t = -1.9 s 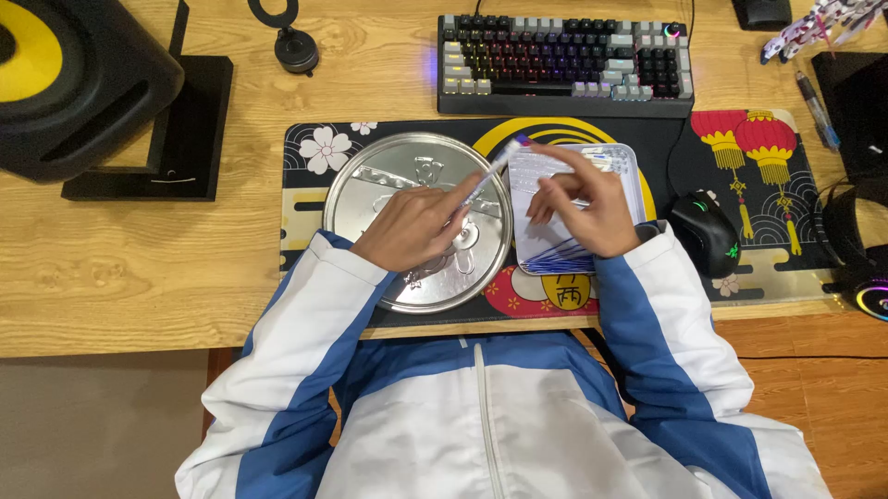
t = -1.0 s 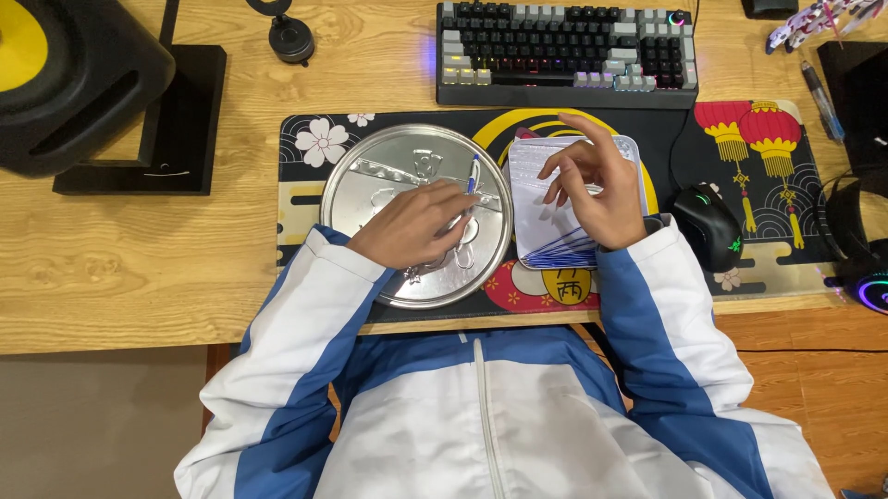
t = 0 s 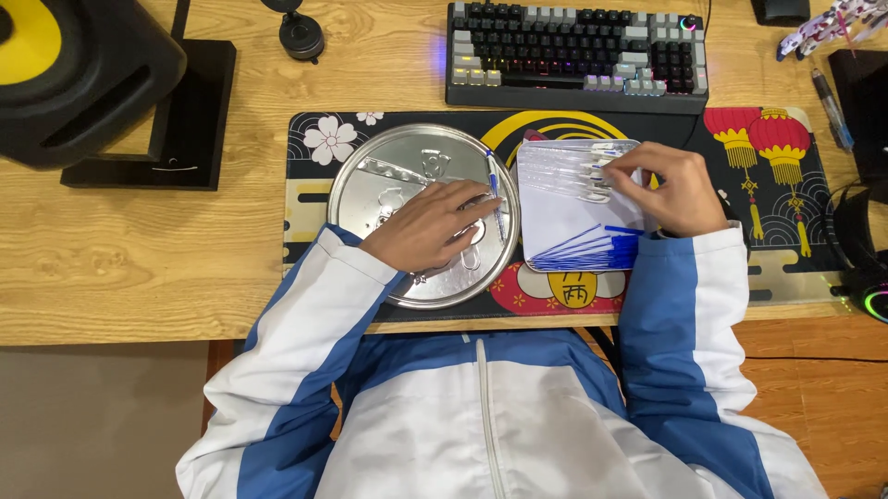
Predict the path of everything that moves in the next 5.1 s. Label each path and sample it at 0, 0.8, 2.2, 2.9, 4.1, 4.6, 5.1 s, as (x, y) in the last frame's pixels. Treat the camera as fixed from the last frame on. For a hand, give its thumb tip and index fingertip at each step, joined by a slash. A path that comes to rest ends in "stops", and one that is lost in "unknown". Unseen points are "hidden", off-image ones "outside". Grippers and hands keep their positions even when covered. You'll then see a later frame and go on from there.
clear pen barrel with white clip: (566, 193) (566, 193) (564, 193) (584, 195) (530, 194) stops
left hand: (473, 230)/(495, 210) (473, 231)/(499, 206) (475, 228)/(499, 208) (476, 221)/(503, 204) (481, 203)/(490, 190) stops
right hand: (612, 172)/(607, 164) (597, 191)/(594, 176) (581, 206)/(580, 194) (579, 198)/(580, 185) (619, 197)/(625, 165) (630, 177)/(641, 164) (645, 170)/(650, 163)

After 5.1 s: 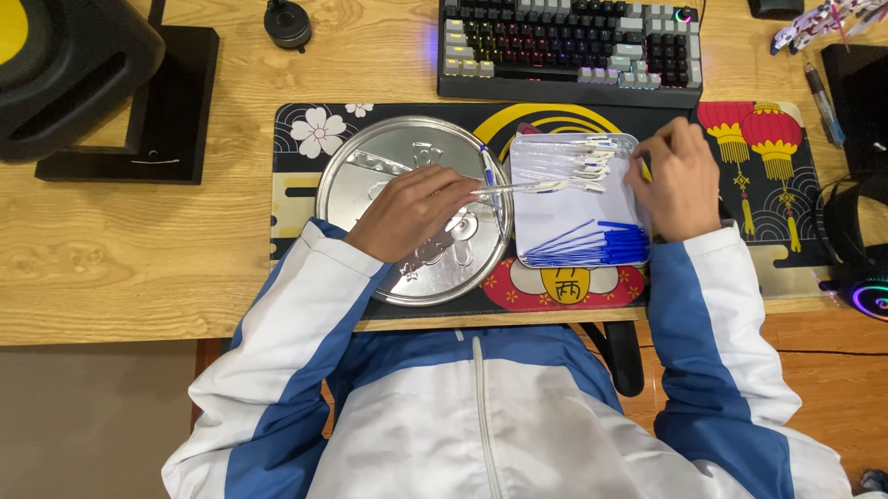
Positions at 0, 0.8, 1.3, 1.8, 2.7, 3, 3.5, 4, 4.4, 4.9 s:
clear pen barrel with white clip: (520, 187) (506, 177) (501, 163) (502, 164) (503, 165) (503, 169) (505, 178) (468, 165) (473, 160) (480, 162)
left hand: (470, 197)/(478, 191) (463, 189)/(473, 183) (455, 180)/(464, 175) (456, 181)/(465, 175) (456, 181)/(465, 174) (458, 184)/(467, 177) (461, 188)/(475, 181) (451, 187)/(463, 172) stops
right hand: (637, 166)/(643, 159) (539, 157)/(532, 150) (558, 161)/(548, 149) (552, 170)/(541, 154) (561, 158)/(550, 147) (553, 163)/(546, 150) (536, 188)/(529, 167) (536, 231)/(517, 211) (530, 259)/(523, 246) (535, 265)/(534, 256)

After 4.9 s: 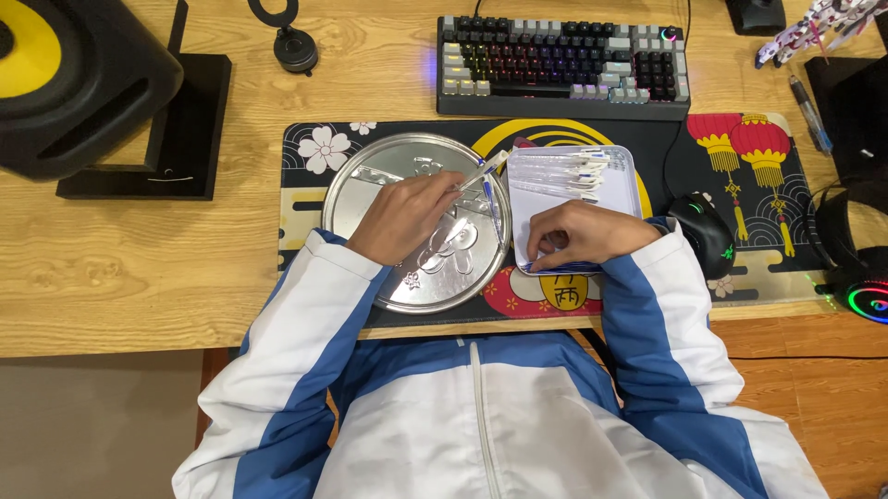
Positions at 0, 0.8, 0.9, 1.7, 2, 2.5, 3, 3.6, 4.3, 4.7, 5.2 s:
clear pen barrel with white clip: (477, 175) (479, 175) (480, 175) (485, 183) (492, 192) (493, 200) (489, 202) (480, 202) (485, 202) stops
thin blue ink refill: (561, 265) (581, 243) (589, 239) (628, 167) (610, 164) (591, 171) (577, 188) (487, 201) hidden hidden hidden
blue pen plunger: hidden hidden hidden hidden hidden hidden hidden hidden (617, 242) (624, 246) (554, 172)
left hand: (452, 195)/(463, 183) (453, 196)/(464, 183) (454, 195)/(466, 181) (456, 200)/(467, 188) (461, 207)/(472, 198) (464, 211)/(475, 202) (462, 210)/(468, 204) stops
right hand: (534, 273)/(532, 263) (548, 211)/(536, 186) (553, 197)/(539, 170) (567, 173)/(555, 173) (556, 180)/(549, 171) (539, 189)/(535, 175) (530, 201)/(526, 194) (522, 232)/(508, 199) (618, 260)/(604, 240) (621, 255)/(612, 248) (545, 184)/(551, 168)

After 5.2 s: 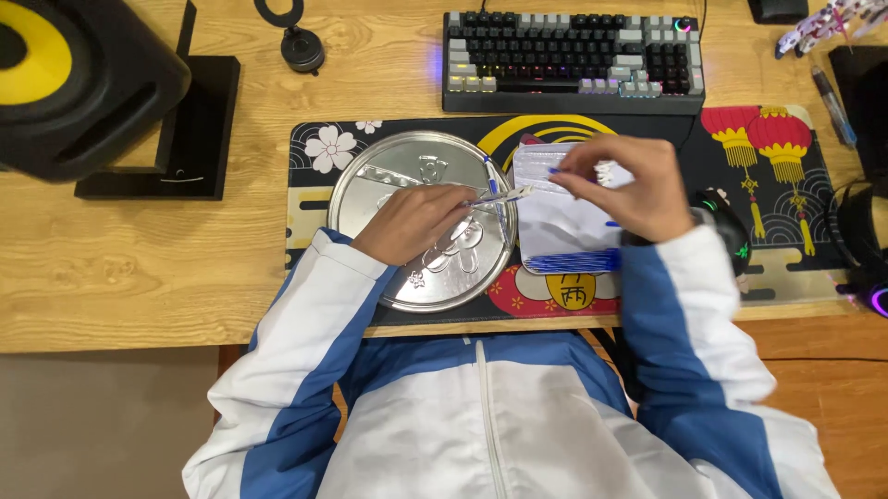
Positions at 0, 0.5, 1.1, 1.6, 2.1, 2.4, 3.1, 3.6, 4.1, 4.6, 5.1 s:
clear pen barrel with white clip: (493, 198) (497, 191) (493, 195) (492, 192) (492, 211) (492, 212) (483, 211) (483, 172) (479, 194) (481, 191) (491, 201)
blue pen plunger: (559, 172) (568, 171) (560, 176) (558, 178) (546, 220) (533, 222) (517, 207) (514, 129) (490, 164) hidden hidden
left hand: (466, 211)/(472, 202) (465, 209)/(473, 200) (467, 208)/(475, 201) (471, 207)/(478, 198) (465, 207)/(480, 206) (467, 208)/(483, 203) (471, 216)/(480, 209) (466, 210)/(482, 171) (470, 234)/(473, 156) (476, 220)/(487, 183) (471, 229)/(494, 207)
right hand: (550, 183)/(557, 168) (536, 176)/(543, 172) (527, 183)/(528, 177) (528, 187)/(526, 179) (568, 228)/(503, 210) (541, 228)/(502, 219) (501, 220)/(491, 196) (546, 177)/(541, 118) (592, 138)/(580, 109) (593, 144)/(577, 127) (581, 177)/(571, 168)

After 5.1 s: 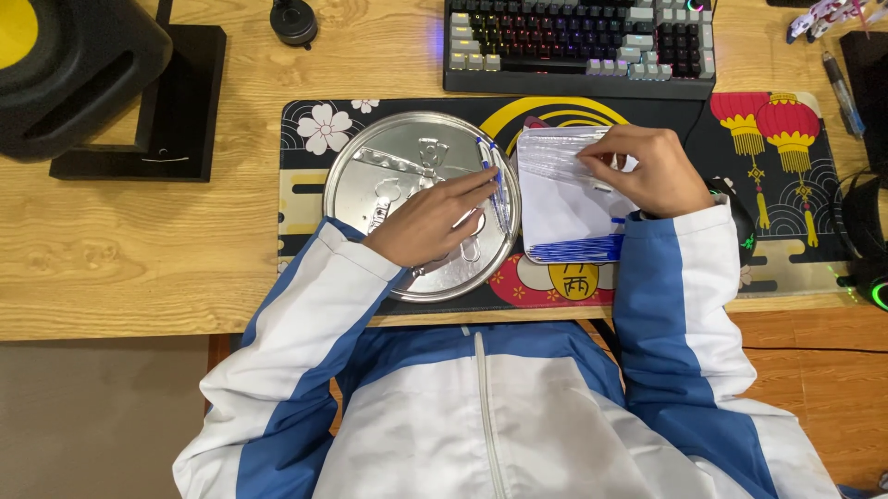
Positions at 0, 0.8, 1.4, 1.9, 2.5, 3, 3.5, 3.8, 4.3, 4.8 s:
clear pen barrel with white clip: (566, 176) (565, 174) (598, 124) (660, 164) (631, 153) (624, 155) (509, 196) (507, 200) (502, 175) (501, 144)
left hand: (473, 215)/(496, 192) (472, 205)/(497, 182) (475, 212)/(495, 188) (471, 210)/(495, 181) (471, 212)/(492, 188) (469, 210)/(490, 188) (481, 198)/(500, 170) (487, 207)/(499, 193) (470, 190)/(485, 178) (459, 165)/(469, 153)
right hand: (588, 160)/(578, 151) (577, 181)/(575, 167) (605, 149)/(610, 136) (661, 180)/(662, 167) (642, 161)/(650, 153) (629, 170)/(652, 146) (507, 196)/(508, 166) (500, 201)/(501, 171) (521, 173)/(528, 149) (555, 138)/(548, 124)

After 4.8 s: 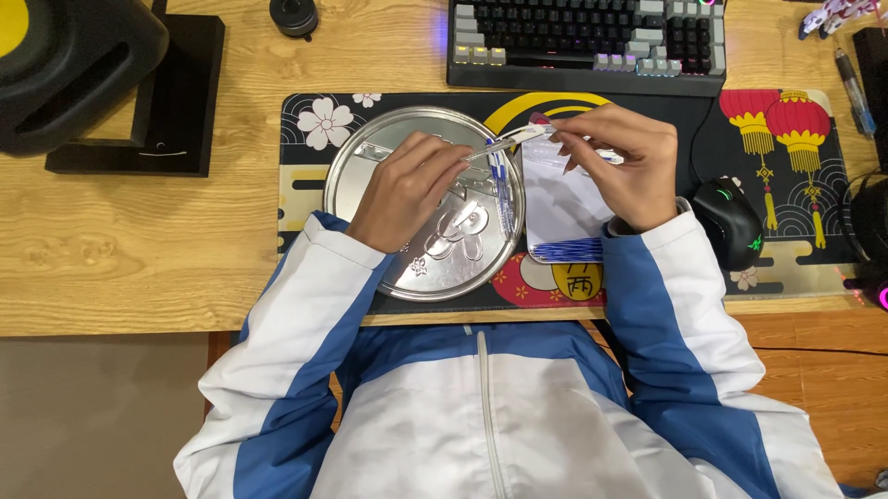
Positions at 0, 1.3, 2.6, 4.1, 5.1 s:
clear pen barrel with white clip: (505, 143) (494, 150) (499, 151) (504, 165) (505, 168)
thin blue ink refill: hidden (572, 252) (602, 206) (496, 168) (496, 170)
blue pen plunger: hidden hidden hidden (633, 220) (568, 154)
left hand: (462, 164)/(473, 152) (463, 169)/(472, 158) (466, 172)/(474, 161) (475, 183)/(481, 169) (471, 184)/(481, 176)
right hand: (560, 137)/(554, 122) (556, 253)/(562, 247) (569, 164)/(563, 162) (638, 223)/(622, 205) (562, 158)/(562, 151)

